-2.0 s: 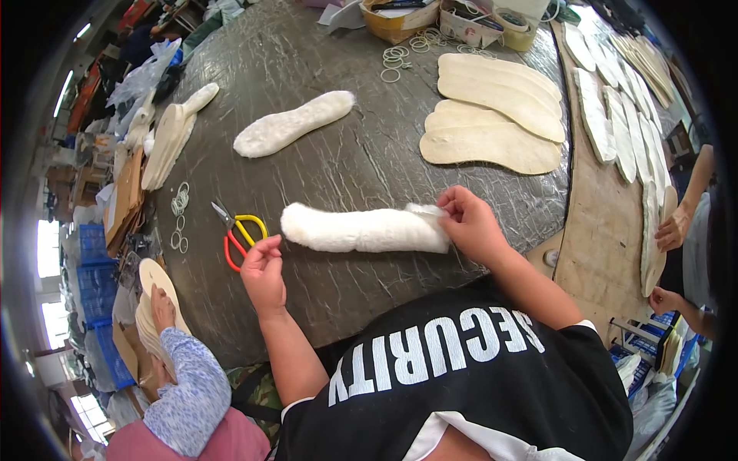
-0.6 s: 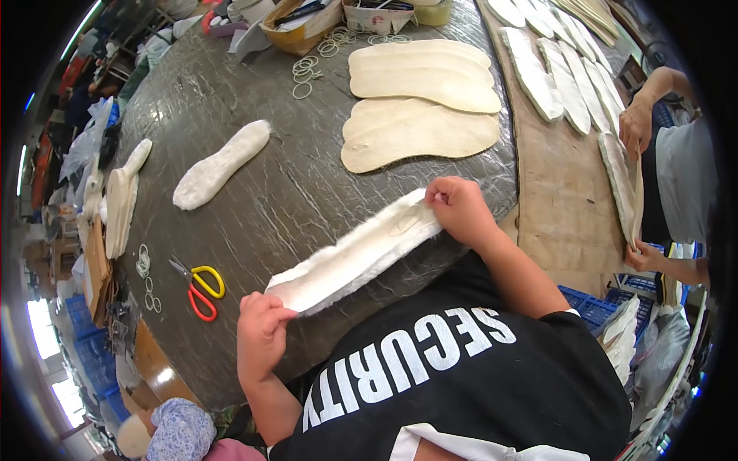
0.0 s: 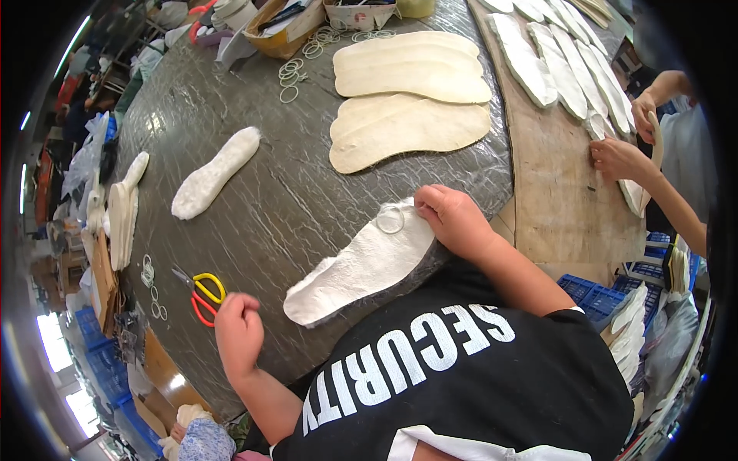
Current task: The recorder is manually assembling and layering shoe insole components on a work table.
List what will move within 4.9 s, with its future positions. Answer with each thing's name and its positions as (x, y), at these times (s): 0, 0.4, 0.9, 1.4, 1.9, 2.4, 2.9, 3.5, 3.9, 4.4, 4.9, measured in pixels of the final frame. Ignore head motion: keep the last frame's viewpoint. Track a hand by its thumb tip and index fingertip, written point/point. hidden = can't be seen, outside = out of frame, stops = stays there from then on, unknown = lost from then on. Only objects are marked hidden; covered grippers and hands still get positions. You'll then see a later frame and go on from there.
white fleece insole: (361, 265) (380, 265) (371, 266) (386, 260) (386, 260) (386, 260) (386, 260) (386, 260) (386, 260) (386, 260) (408, 248)
beige insole marked 6: hidden hidden hidden hidden hidden hidden hidden (437, 55) (233, 48) (346, 188) (341, 265)
narrow stack of beige insoles: (411, 66) (411, 66) (411, 66) (411, 66) (400, 61) (406, 58) (401, 53) (411, 58) (410, 58) (423, 59) (423, 59)
wide fanned stack of beige insoles: (407, 128) (407, 128) (407, 128) (419, 121) (396, 112) (399, 106) (421, 109) (432, 117) stops
white rubber band: (391, 219) (393, 224) (202, 104) stops
left hand: (249, 314)/(255, 311) (378, 216)/(376, 213) (187, 151)/(180, 150) (384, 167)/(375, 126) (344, 133)/(349, 128) (335, 114)/(340, 109) (415, 135)/(405, 123) (403, 67)/(401, 67) (215, 68)/(213, 60) (322, 194)/(298, 169) (329, 320)/(306, 281)
right hand: (421, 209)/(420, 207) (423, 213)/(422, 213) (426, 218)/(429, 202) (457, 151)/(453, 143) (407, 99)/(415, 90) (412, 92)/(419, 77) (432, 52)/(437, 53) (473, 38)/(464, 39) (463, 90)/(457, 88) (361, 130)/(344, 139) (450, 204)/(432, 189)

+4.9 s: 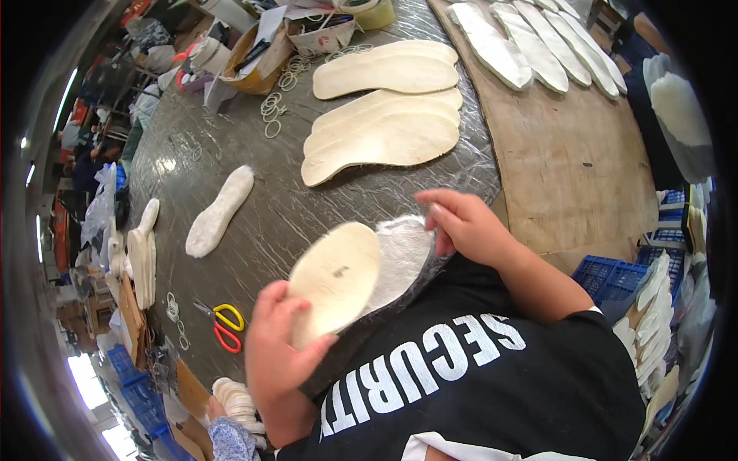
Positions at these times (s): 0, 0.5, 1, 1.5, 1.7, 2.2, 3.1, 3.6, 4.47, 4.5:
white fleece insole: (398, 259) (414, 261) (417, 265) (418, 263) (419, 269) (423, 269) (414, 228) (362, 260) (321, 301) (321, 301)
beige insole marked 6: (331, 285) (377, 275) (378, 272) (381, 273) (383, 275) (385, 273) (387, 273) (380, 285) (353, 287) (351, 287)
left hand: (326, 338)/(299, 304) (365, 323)/(348, 278) (366, 319)/(350, 276) (365, 321)/(354, 273) (373, 323)/(357, 276) (376, 319)/(360, 275) (375, 319)/(362, 275) (387, 328)/(361, 267) (292, 305)/(300, 301) (300, 304)/(309, 302)
right hand: (432, 209)/(414, 197) (437, 242)/(421, 234) (436, 242)/(419, 235) (437, 242)/(418, 235) (438, 242)/(419, 232) (436, 250)/(421, 229) (437, 253)/(426, 227) (414, 304)/(368, 253) (331, 280)/(328, 276) (331, 279)/(328, 275)

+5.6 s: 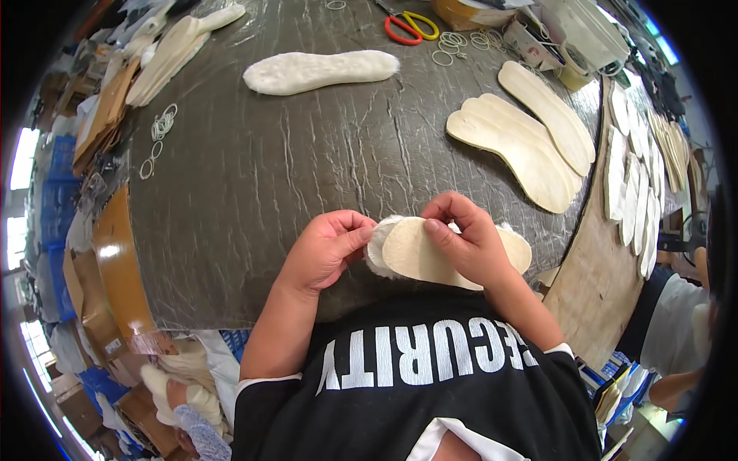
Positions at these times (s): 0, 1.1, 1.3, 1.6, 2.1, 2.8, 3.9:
white fleece insole: (379, 245) (389, 248) (388, 247) (392, 246) (394, 248) (432, 247) (411, 243)
beige insole marked 6: (444, 252) (449, 251) (449, 250) (451, 254) (459, 255) (477, 260) (424, 263)
left hand: (368, 227)/(375, 230) (382, 223)/(391, 230) (384, 223)/(394, 228) (387, 231)/(397, 232) (387, 237)/(394, 240) (394, 292)/(385, 284) (373, 260)/(367, 241)
right hand: (424, 225)/(424, 221) (424, 224)/(426, 220) (425, 226)/(427, 220) (429, 234)/(430, 229) (425, 236)/(430, 230) (414, 275)/(436, 269) (421, 286)/(418, 227)

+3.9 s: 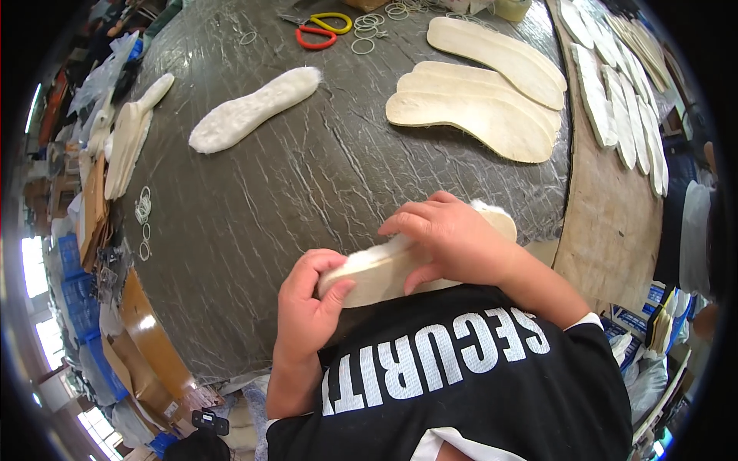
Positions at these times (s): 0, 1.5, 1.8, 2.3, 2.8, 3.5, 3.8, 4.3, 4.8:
white fleece insole: (386, 250) (425, 283) (433, 280) (413, 273) (409, 275) (391, 281) (395, 281) (394, 279) (384, 283)
beige insole marked 6: (404, 267) (397, 268) (397, 254) (392, 254) (403, 252) (382, 262) (385, 265) (387, 263) (379, 269)
left hand: (351, 280)/(340, 263) (375, 299)/(369, 298) (380, 310)/(375, 309) (366, 280)/(362, 278) (367, 275)/(364, 271) (356, 292)/(348, 270) (359, 286)/(355, 280) (363, 278)/(356, 276) (320, 273)/(311, 266)
right hand: (410, 290)/(386, 233) (395, 266)/(388, 267) (401, 243)/(411, 240) (400, 256)/(394, 244) (437, 285)/(407, 249) (428, 273)/(422, 258) (430, 271)/(421, 258) (426, 282)/(422, 259) (413, 283)/(402, 267)

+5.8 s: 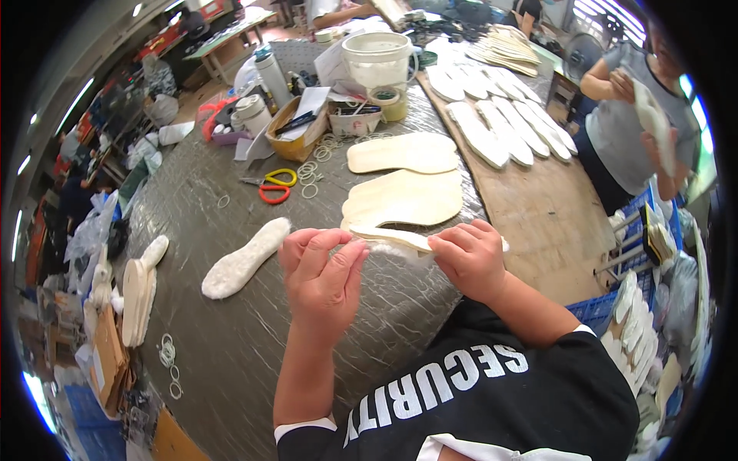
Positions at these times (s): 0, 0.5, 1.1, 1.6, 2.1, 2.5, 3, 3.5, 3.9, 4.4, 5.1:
white fleece insole: (406, 249) (426, 270) (468, 261) (442, 274) (397, 306) (427, 318) (428, 312) (420, 314) (418, 315) (422, 315) (433, 328)
beige insole marked 6: (404, 237) (424, 256) (476, 242) (437, 258) (389, 294) (393, 308) (398, 299) hidden hidden hidden (392, 320)
left hand: (361, 252)/(358, 245) (376, 255)/(376, 249) (431, 260)/(429, 233) (405, 270)/(410, 259) (356, 312)/(354, 307) (352, 317)/(349, 313) (369, 303)/(366, 301) (369, 305)/(369, 303) (368, 306)/(360, 296) (372, 305)/(368, 300) (417, 379)/(415, 377)
right hand: (436, 251)/(432, 244) (441, 277)/(449, 268) (478, 265)/(482, 257) (456, 285)/(458, 271) (418, 307)/(420, 294) (348, 309)/(355, 304) (357, 295)/(366, 297) (360, 287)/(362, 293) (359, 292)/(362, 295) (355, 295)/(365, 298) (370, 301)/(371, 300)

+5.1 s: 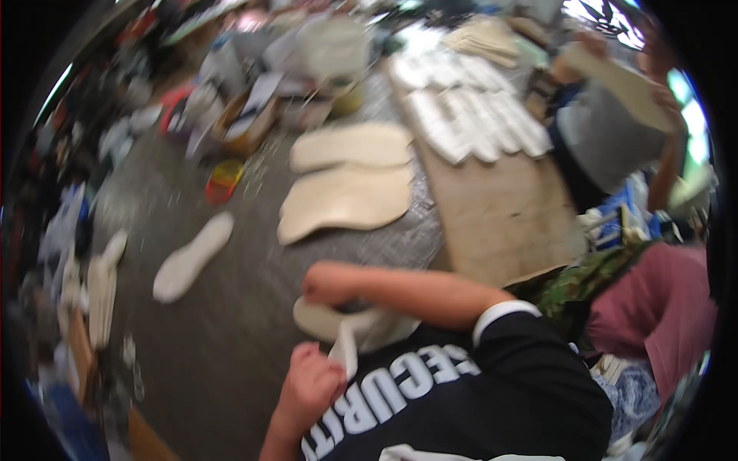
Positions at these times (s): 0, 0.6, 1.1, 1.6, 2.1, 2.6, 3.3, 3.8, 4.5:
white fleece insole: (363, 332) (344, 345) (329, 349) (323, 341) (314, 338) (313, 350) (318, 362) (314, 367) (321, 363)
beige insole marked 6: (329, 319) (309, 332) (301, 338) (298, 331) (294, 331) (295, 343) (302, 358) stops
left hand: (342, 382)/(337, 382) (295, 367)/(285, 359) (291, 362)/(273, 340) (287, 351)/(284, 345) (285, 357)/(281, 347) (290, 372)/(283, 364) (293, 380)/(283, 374) (304, 377)/(293, 370) (301, 370)/(295, 363)
right hand: (306, 302)/(310, 300) (363, 346)/(340, 327) (351, 332)/(325, 331) (343, 332)/(325, 322) (332, 337)/(311, 315) (331, 349)/(300, 333) (341, 358)/(308, 346) (318, 358)/(315, 350) (317, 352)/(313, 348)

